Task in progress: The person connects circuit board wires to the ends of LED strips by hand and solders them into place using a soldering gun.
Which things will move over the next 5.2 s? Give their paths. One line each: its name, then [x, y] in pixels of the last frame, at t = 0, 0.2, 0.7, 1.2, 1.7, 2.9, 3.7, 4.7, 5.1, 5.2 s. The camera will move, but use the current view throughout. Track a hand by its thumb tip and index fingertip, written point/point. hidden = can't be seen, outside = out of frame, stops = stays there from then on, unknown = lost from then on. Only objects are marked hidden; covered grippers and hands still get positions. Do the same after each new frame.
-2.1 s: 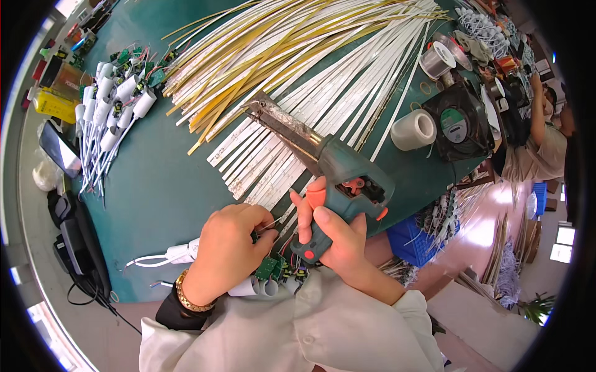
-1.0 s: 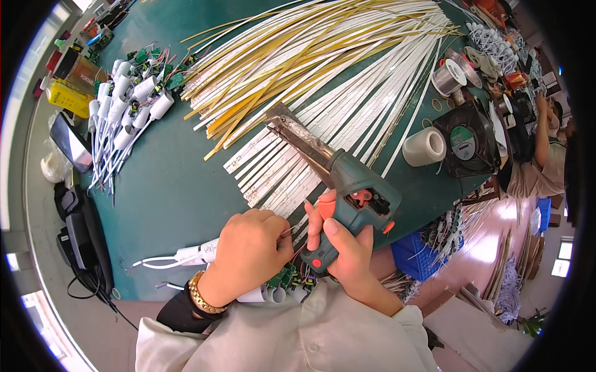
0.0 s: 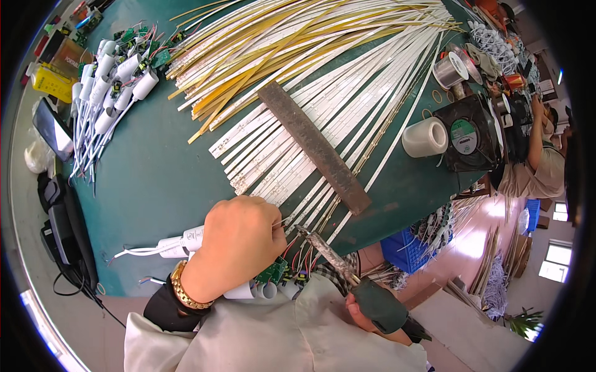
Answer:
green soldering gun: [367, 294] [360, 292] [379, 288] [369, 287] [367, 283] [361, 287] [356, 287] [382, 279] [391, 275] [388, 273]
right hand: [345, 308]/[344, 294] [341, 308]/[342, 297] [355, 298]/[353, 294] [347, 313]/[342, 293] [343, 311]/[342, 288] [347, 294]/[338, 290] [335, 310]/[339, 294] [360, 307]/[352, 281] [370, 299]/[365, 271] [365, 298]/[361, 272]

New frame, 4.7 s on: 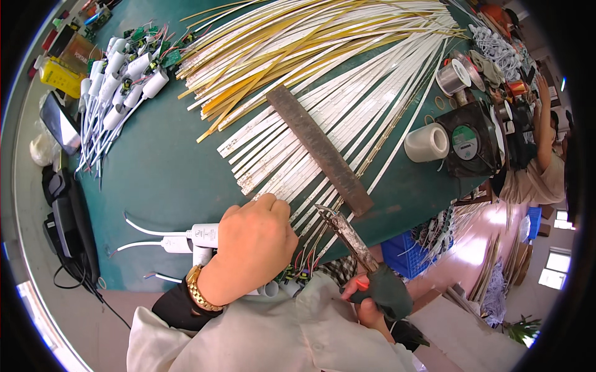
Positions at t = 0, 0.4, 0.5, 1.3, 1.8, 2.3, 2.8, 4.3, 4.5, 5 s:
green soldering gun: [382, 281] [390, 277] [388, 275] [375, 277] [378, 279] [373, 279] [360, 272] [326, 208] [323, 215] [326, 207]
white end cap with cable and circuit board: [207, 235] [204, 233] [203, 233] [192, 235] [224, 250] [187, 256] [212, 283] stops
white end cap with cable and circuit board: hidden hidden hidden hidden hidden hidden hidden [215, 268] [221, 275] [238, 265]
left hand: [280, 225]/[278, 224] [279, 224]/[278, 221] [278, 224]/[276, 221] [265, 232]/[267, 224] [240, 246]/[236, 241] [254, 251]/[256, 241] [167, 75]/[162, 59] [270, 265]/[271, 257] [271, 270]/[270, 263] [268, 255]/[270, 252]
right hand: [359, 308]/[353, 282] [370, 300]/[365, 273] [364, 299]/[362, 273] [349, 294]/[350, 290] [351, 295]/[350, 288] [347, 297]/[347, 291] [341, 293]/[340, 278] [293, 260]/[302, 228] [289, 260]/[297, 227] [287, 260]/[293, 222]

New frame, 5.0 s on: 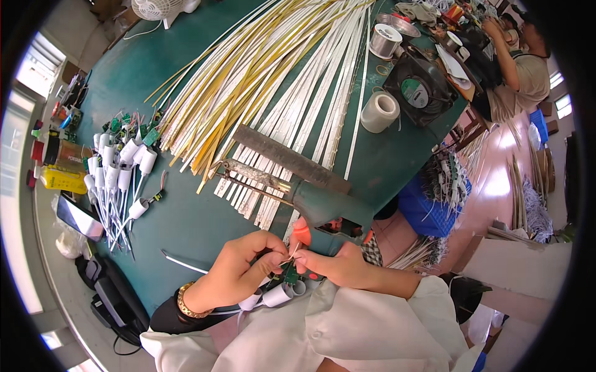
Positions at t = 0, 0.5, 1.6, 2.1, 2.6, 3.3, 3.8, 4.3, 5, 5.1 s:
green soldering gun: [312, 203] [315, 197] [326, 202] [319, 193] [315, 196] [366, 237] [372, 260] [366, 274] stops
white end cap with cable and circuit board: [261, 274] [259, 258] [262, 257] [259, 257] [225, 247] [204, 246] stops
left hand: [281, 258]/[283, 255] [283, 257]/[282, 253] [275, 246]/[281, 233] [277, 254]/[281, 252] [276, 254]/[275, 248] [257, 242]/[259, 240] stops
right hand: [298, 257]/[291, 225] [299, 251]/[295, 219] [301, 254]/[302, 220] [294, 252]/[299, 214] [293, 251]/[295, 222] [347, 276]/[342, 253] [354, 289]/[352, 276] [356, 296]/[352, 285] [363, 284]/[355, 276] [362, 286]/[356, 277]

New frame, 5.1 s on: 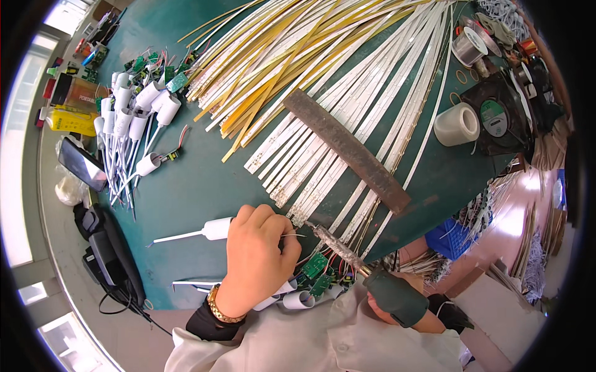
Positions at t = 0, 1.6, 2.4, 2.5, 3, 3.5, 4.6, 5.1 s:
green soldering gun: [384, 286] [378, 288] [396, 185] [381, 165] [361, 156] [360, 158] [396, 283] [385, 284]
right hand: [371, 297]/[368, 287] [364, 298]/[368, 286] [368, 244]/[367, 199] [359, 223]/[356, 186] [336, 214]/[337, 179] [337, 211]/[328, 193] [377, 298]/[374, 287] [373, 296]/[368, 287]

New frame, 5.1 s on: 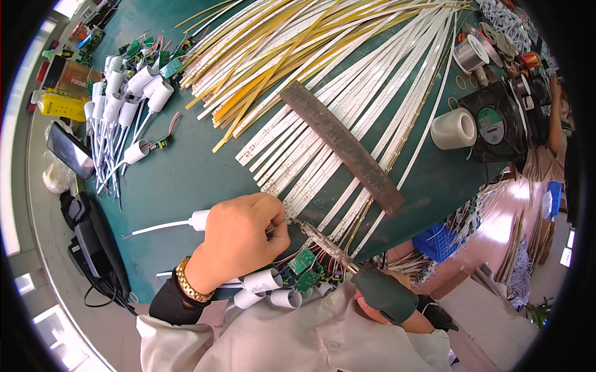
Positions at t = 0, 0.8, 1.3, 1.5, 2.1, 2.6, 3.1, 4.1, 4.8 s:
green soldering gun: [372, 283] [383, 280] [375, 276] [375, 277] [380, 273] [378, 272] [379, 273] [375, 286] [388, 283]
left hand: [276, 223]/[274, 223] [277, 223]/[276, 223] [276, 234]/[275, 225] [269, 234]/[271, 220] [269, 246]/[286, 224] [276, 241]/[276, 234] [275, 239]/[274, 236] [277, 231]/[273, 235] [275, 231]/[273, 232]
right hand: [360, 294]/[355, 286] [363, 293]/[362, 284] [355, 298]/[355, 276] [356, 299]/[356, 275] [359, 288]/[361, 269] [360, 289]/[356, 272] [363, 283]/[359, 268] [382, 285]/[366, 289] [361, 297]/[360, 286]

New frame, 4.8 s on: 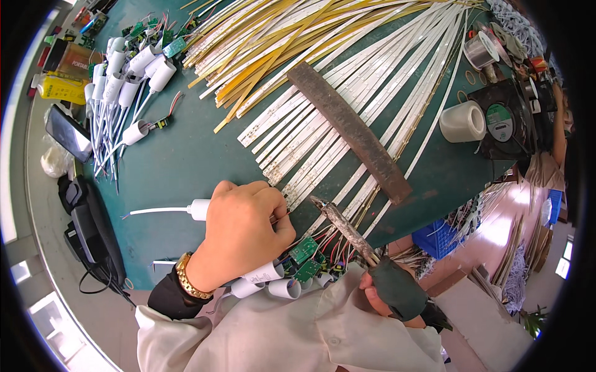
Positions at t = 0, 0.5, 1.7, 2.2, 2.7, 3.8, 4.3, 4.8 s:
green soldering gun: [388, 277] [394, 269] [388, 262] [392, 264] [388, 263] [384, 260] [379, 258] [378, 256]
white end cap with cable and circuit board: [200, 209] [203, 208] [203, 206] [199, 209] [219, 228] [227, 232] stops
white end cap with cable and circuit board: [135, 132] [135, 132] [135, 132] [135, 132] [135, 132] [143, 156] [139, 158] [151, 160]
left hand: [276, 218]/[274, 219] [275, 217]/[275, 219] [277, 215]/[275, 216] [277, 215]/[273, 217] [299, 235]/[296, 230] [179, 148]/[173, 140] [177, 142]/[176, 135] [175, 151]/[171, 152]
right hand: [361, 290]/[360, 279] [364, 282]/[365, 272] [360, 278]/[362, 269] [363, 277]/[365, 269] [367, 274]/[368, 263] [364, 269]/[366, 265] [361, 267]/[363, 267] [361, 267]/[361, 263]

